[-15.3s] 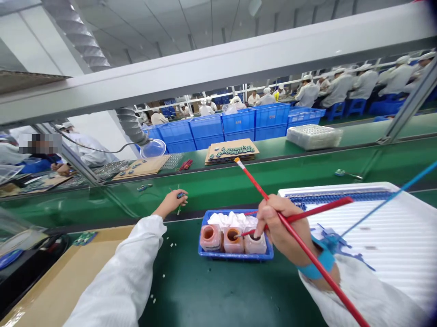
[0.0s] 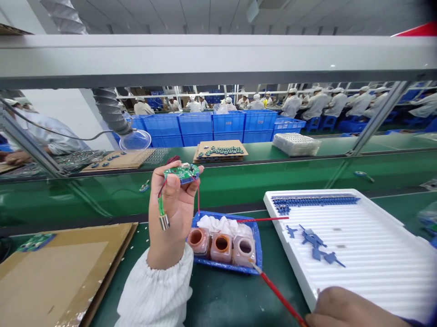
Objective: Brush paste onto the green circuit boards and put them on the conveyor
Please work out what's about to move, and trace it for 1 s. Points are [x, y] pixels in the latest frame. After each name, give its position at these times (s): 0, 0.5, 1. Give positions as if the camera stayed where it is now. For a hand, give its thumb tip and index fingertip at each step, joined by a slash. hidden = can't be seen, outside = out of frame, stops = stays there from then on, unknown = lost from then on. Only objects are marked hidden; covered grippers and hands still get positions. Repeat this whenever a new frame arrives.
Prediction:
green circuit board with wires: [183, 173] [246, 199] [255, 203]
red brush with wide flat tip: hidden [362, 206] [352, 213]
red brush with small tip: hidden [376, 262] [392, 247]
left hand: [171, 173]/[178, 165] [235, 209]/[246, 187] [251, 218]/[253, 193]

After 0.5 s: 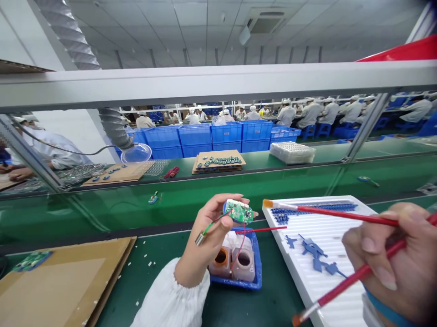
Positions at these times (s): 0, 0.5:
green circuit board with wires: [240, 212] [248, 215]
red brush with wide flat tip: [348, 215] [338, 223]
red brush with small tip: [365, 271] [374, 255]
left hand: [229, 221]/[240, 200] [244, 229]/[247, 205]
right hand: [390, 210]/[375, 245] [372, 207]/[359, 234]

